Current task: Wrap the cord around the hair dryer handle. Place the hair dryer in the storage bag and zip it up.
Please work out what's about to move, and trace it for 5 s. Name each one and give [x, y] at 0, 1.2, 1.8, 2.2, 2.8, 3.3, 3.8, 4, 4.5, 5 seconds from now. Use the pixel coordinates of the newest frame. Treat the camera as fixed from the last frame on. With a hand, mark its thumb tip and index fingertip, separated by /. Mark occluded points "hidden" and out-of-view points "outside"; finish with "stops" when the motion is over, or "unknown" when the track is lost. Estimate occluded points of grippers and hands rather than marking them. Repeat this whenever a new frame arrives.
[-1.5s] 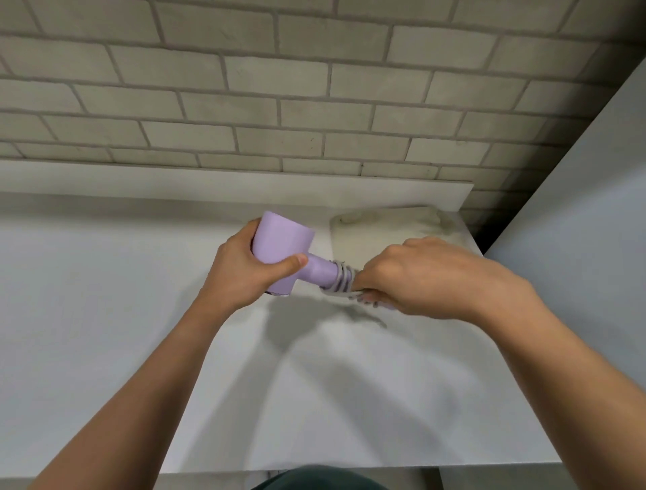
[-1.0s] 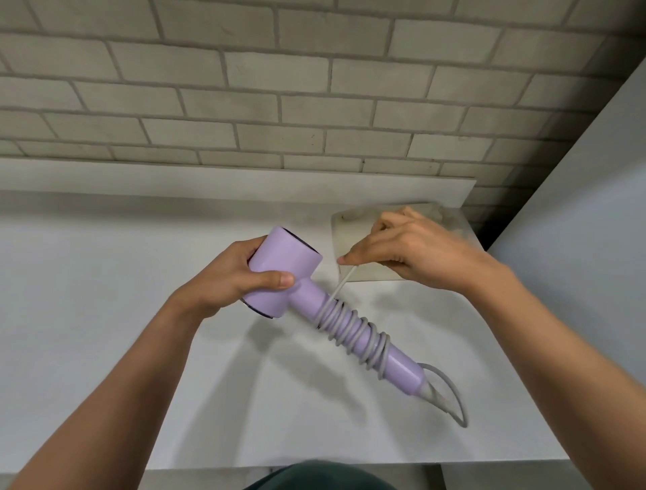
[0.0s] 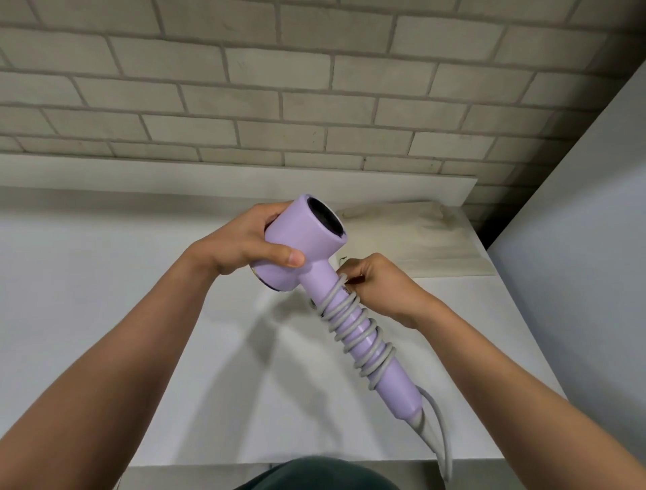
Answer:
purple hair dryer with grey cord: [327, 291] [322, 277] [293, 286] [290, 284] [293, 282] [301, 288] [340, 298] stops
beige zippered storage bag: [412, 239] [412, 239] [412, 239] [412, 239] [412, 239] [412, 239] [412, 239] [409, 236] [425, 238] [422, 290]
left hand: [302, 256]/[321, 228] [327, 255]/[326, 236] [277, 325]/[283, 296] [274, 312]/[287, 302] [287, 313]/[290, 304] [285, 314]/[288, 298] [351, 269]/[357, 259] [366, 257]/[374, 244] [364, 255]/[365, 253] [352, 322]/[350, 307]
right hand: [350, 289]/[329, 292] [312, 299]/[315, 288] [289, 307]/[294, 300] [291, 304]/[297, 304] [302, 296]/[317, 298] [312, 288]/[317, 295] [444, 268]/[438, 265] [477, 262]/[468, 242] [511, 282]/[507, 274] [517, 377]/[501, 360]

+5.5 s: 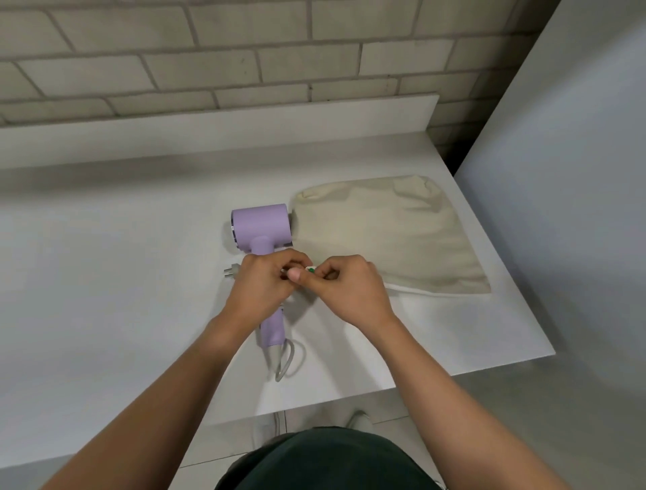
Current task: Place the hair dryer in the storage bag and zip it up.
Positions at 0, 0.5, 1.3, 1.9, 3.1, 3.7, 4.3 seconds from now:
beige zippered storage bag: [384, 232] [378, 239] [379, 231] [369, 235] [372, 226] [376, 221] [364, 224]
left hand: [294, 277]/[306, 266] [285, 257]/[297, 248] [301, 241]/[299, 240] [292, 234]/[303, 235] [307, 219]/[307, 219] [292, 237]/[318, 237] [305, 234]/[317, 211]
right hand: [291, 270]/[312, 286] [371, 275]/[370, 278] [483, 296]/[491, 280] [423, 273]/[415, 257] [453, 246]/[438, 229] [469, 246]/[455, 233] [442, 257]/[435, 243]

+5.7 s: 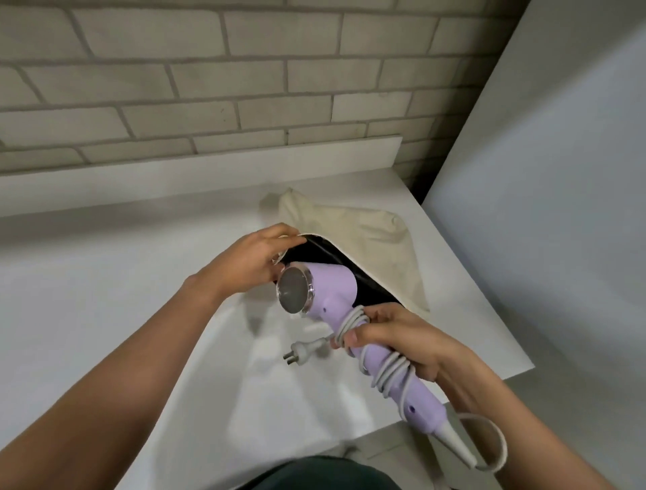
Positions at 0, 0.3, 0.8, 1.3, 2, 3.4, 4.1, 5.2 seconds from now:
purple hair dryer with grey cord: [348, 323] [349, 311] [369, 294] [348, 306] [331, 305] hidden hidden hidden
beige zippered storage bag: [353, 253] [344, 256] [348, 265] [354, 268] [359, 269] [343, 273] [346, 281] [342, 283]
left hand: [278, 265]/[304, 239] [271, 276]/[294, 242] [275, 341]/[305, 294] [282, 338]/[308, 290] [277, 351]/[313, 300] [255, 332]/[274, 326] [438, 347]/[429, 329] [382, 338]/[384, 342]
right hand: [346, 343]/[341, 345] [340, 312]/[339, 326] [369, 272]/[375, 269] [359, 282]/[360, 277] [342, 321]/[336, 302] [443, 337]/[427, 321] [440, 323]/[429, 319] [413, 357]/[410, 328]

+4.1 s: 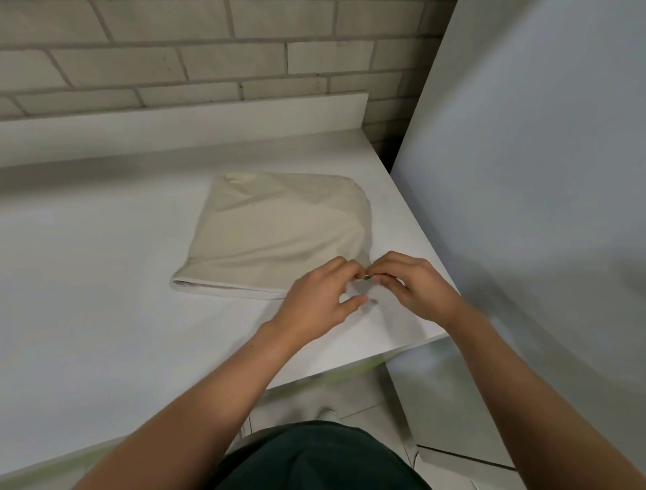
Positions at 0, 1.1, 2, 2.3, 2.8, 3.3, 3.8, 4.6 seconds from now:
beige zippered storage bag: [281, 232] [278, 234] [282, 247] [284, 242] [288, 239] [296, 231] [301, 197] [294, 145]
left hand: [366, 296]/[361, 279] [315, 288]/[315, 291] [201, 323]/[198, 284] [191, 287]/[200, 288] [229, 286]/[204, 231] [237, 250]/[242, 219] [241, 213]/[243, 191] [249, 165]/[246, 151]
right hand: [378, 276]/[367, 272] [348, 309]/[347, 280] [371, 310]/[358, 296] [373, 290]/[367, 286] [357, 261]/[387, 231] [356, 252]/[368, 214] [361, 210]/[371, 175] [341, 148]/[347, 123]

